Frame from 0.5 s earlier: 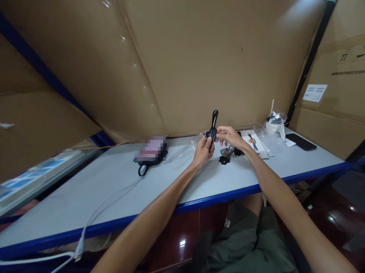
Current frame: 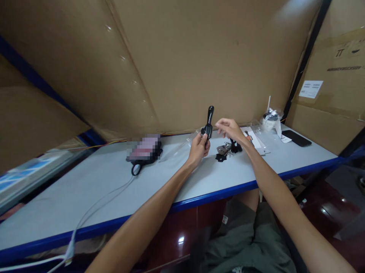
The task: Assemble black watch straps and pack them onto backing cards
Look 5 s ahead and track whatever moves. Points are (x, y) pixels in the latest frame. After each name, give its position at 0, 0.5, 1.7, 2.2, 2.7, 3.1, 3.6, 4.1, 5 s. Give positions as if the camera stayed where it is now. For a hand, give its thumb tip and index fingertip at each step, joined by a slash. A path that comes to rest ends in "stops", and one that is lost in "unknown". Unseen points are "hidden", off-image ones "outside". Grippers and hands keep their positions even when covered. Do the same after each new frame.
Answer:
black watch strap assembly: (208, 130) (209, 134) (209, 138) (212, 140) (213, 141) stops
right hand: (217, 125)/(217, 129) (226, 143)/(227, 141) (211, 138)/(208, 138) (214, 136)/(209, 137) stops

